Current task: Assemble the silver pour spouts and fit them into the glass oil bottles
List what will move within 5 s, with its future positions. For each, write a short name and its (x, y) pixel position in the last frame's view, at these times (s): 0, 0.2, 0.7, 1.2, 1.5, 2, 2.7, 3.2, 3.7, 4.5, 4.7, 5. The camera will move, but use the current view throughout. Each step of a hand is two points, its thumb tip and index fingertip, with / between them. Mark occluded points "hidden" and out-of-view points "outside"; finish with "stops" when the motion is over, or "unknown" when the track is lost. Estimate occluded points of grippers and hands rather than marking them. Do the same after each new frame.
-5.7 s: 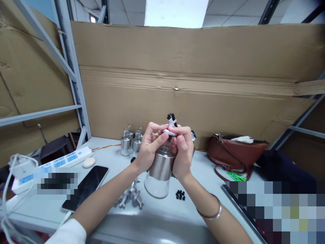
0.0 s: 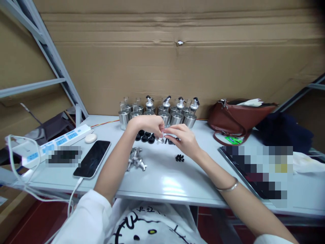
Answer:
silver pour spout: (162, 138) (161, 138) (160, 138) (158, 137) (159, 136) (160, 136) (161, 137) (163, 140) (164, 140) (168, 141) (170, 138) (171, 134)
small black spout tip cap: hidden hidden hidden hidden hidden (171, 150) (169, 133) (167, 135) (169, 136) (174, 133) (176, 131) (177, 127)
left hand: (160, 138)/(159, 137) (160, 138)/(159, 137) (161, 138)/(160, 134) (158, 136)/(156, 132) (159, 136)/(156, 132) (160, 136)/(158, 132) (162, 136)/(160, 133) (162, 140)/(162, 139) (165, 141)/(164, 138) (171, 138)/(168, 136) (159, 126)/(156, 124) (144, 127)/(141, 126)
right hand: (166, 136)/(163, 132) (166, 136)/(162, 132) (171, 136)/(168, 139) (178, 153)/(176, 155) (177, 152)/(175, 155) (174, 150)/(169, 149) (168, 135)/(170, 134) (166, 137)/(168, 136) (168, 134)/(166, 128) (172, 129)/(166, 142) (175, 129)/(168, 137) (176, 123)/(169, 133)

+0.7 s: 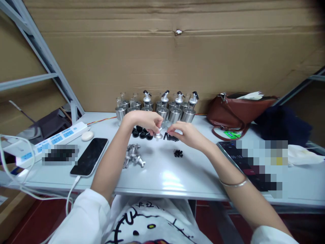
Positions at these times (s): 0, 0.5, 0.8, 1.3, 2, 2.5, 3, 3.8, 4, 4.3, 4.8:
silver pour spout: (158, 134) (156, 133) (158, 132) (159, 132) (159, 133) (161, 136) (162, 136) (166, 137) (169, 134) (170, 130) (172, 130)
small black spout tip cap: hidden hidden hidden (170, 146) (168, 128) (166, 131) (167, 132) (173, 128) (174, 126) (176, 123) hidden
left hand: (159, 134)/(158, 130) (156, 132)/(154, 128) (157, 132)/(154, 128) (158, 132)/(156, 128) (161, 132)/(158, 129) (161, 137)/(161, 135) (163, 137)/(162, 134) (169, 134)/(166, 132) (157, 122)/(155, 119) (142, 123)/(139, 123) (143, 126)/(139, 127)
right hand: (169, 132)/(167, 135) (177, 149)/(174, 151) (176, 148)/(174, 151) (173, 146)/(168, 145) (167, 131)/(169, 130) (165, 133)/(167, 132) (167, 130)/(164, 124) (171, 124)/(164, 138) (174, 124)/(167, 133) (175, 119)/(168, 129) (172, 121)/(167, 128)

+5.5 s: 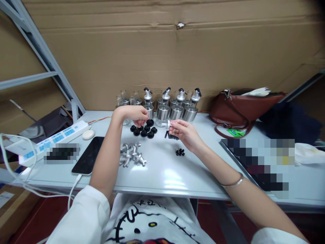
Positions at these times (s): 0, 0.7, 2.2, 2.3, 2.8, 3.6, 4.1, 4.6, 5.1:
round black ribbed stopper: (150, 123) (159, 119) (168, 121) (168, 122) (165, 127) (166, 128) (165, 129) (169, 127) (169, 126)
left hand: (147, 122)/(145, 122) (156, 118)/(152, 120) (167, 119)/(163, 122) (165, 119)/(162, 122) (164, 126)/(161, 128) (164, 129)/(167, 123) (162, 131)/(167, 123) (167, 128)/(169, 116) (167, 126)/(169, 116)
right hand: (171, 123)/(171, 124) (173, 125)/(174, 124) (173, 125)/(176, 125) (171, 126)/(172, 126) (165, 126)/(166, 125) (166, 127)/(165, 125) (167, 131)/(165, 125) (170, 130)/(170, 126) (171, 128)/(171, 125)

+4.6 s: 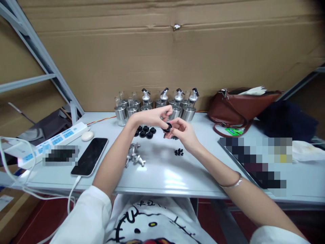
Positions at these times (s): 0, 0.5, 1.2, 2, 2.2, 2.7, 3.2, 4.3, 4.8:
silver pour spout: (168, 129) (169, 128) (169, 123) (167, 114) (166, 114) (165, 121) (165, 128) (167, 126) (168, 126)
round black ribbed stopper: (167, 127) (168, 126) (169, 121) (167, 118) (166, 117) (162, 122) (160, 129) hidden hidden
thin black spout lever: hidden hidden hidden hidden hidden (180, 134) (171, 126) stops
left hand: (166, 129)/(167, 117) (166, 126)/(167, 116) (166, 126)/(169, 115) (166, 124)/(169, 116) (163, 123)/(168, 115) (162, 128)/(167, 124) (161, 132)/(172, 118) (163, 130)/(174, 121) (164, 130)/(176, 121)
right hand: (168, 130)/(169, 126) (169, 128)/(169, 125) (171, 122)/(172, 121) (176, 118)/(172, 117) (175, 123)/(174, 123) (181, 132)/(180, 133) (172, 123)/(173, 122) (174, 126)/(172, 120) (174, 129)/(172, 121)

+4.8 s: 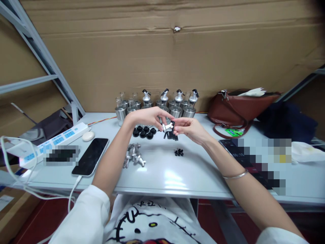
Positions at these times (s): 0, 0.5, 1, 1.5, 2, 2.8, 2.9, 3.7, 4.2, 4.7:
silver pour spout: (168, 127) (169, 125) (167, 127) (168, 126) (167, 128) (160, 108) (161, 105) (161, 131) (160, 137) (151, 132)
small black spout tip cap: (173, 124) (174, 122) (172, 124) (173, 123) (172, 125) hidden hidden hidden hidden (151, 126)
round black ribbed stopper: hidden hidden hidden hidden hidden (159, 112) (161, 109) (158, 130) (156, 138) (150, 139)
left hand: (163, 131)/(176, 122) (164, 130)/(177, 117) (163, 131)/(175, 121) (163, 131)/(176, 119) (164, 133)/(178, 116) (160, 107)/(161, 105) (162, 103)/(163, 103) (160, 129)/(157, 128) (160, 143)/(160, 135) (155, 141)/(150, 134)
right hand: (174, 129)/(172, 122) (175, 127)/(172, 120) (173, 130)/(172, 122) (174, 130)/(172, 122) (171, 132)/(171, 124) (168, 121)/(171, 122) (170, 119)/(172, 114) (162, 134)/(163, 137) (160, 137)/(165, 138) (179, 129)/(177, 131)

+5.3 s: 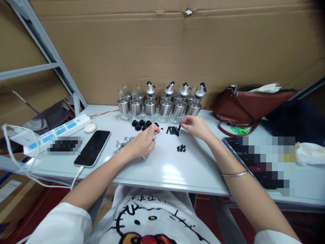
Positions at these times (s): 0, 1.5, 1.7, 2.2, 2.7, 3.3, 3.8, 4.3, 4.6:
silver pour spout: (157, 132) (157, 137) (156, 136) (156, 139) (155, 137) (155, 139) (156, 140) (156, 139) (156, 137)
small black spout tip cap: (162, 129) (162, 135) (162, 134) (161, 136) (160, 134) (161, 136) (161, 138) (161, 136) (161, 134)
thin black spout lever: (179, 127) (162, 137) (161, 138) (160, 139) (161, 138) (160, 140) (160, 141) (161, 138) (161, 138)
left hand: (151, 141)/(158, 135) (165, 143)/(157, 136) (165, 144)/(157, 134) (164, 144)/(157, 142) (165, 146)/(156, 138) (167, 149)/(154, 134) (161, 144)/(155, 134) (162, 142)/(156, 135) (164, 145)/(155, 133)
right hand: (181, 125)/(182, 127) (163, 137)/(164, 133) (163, 138)/(164, 133) (162, 139)/(164, 134) (162, 138)/(159, 133) (162, 140)/(159, 135) (162, 141)/(160, 137) (162, 140)/(160, 136) (162, 138)/(161, 133)

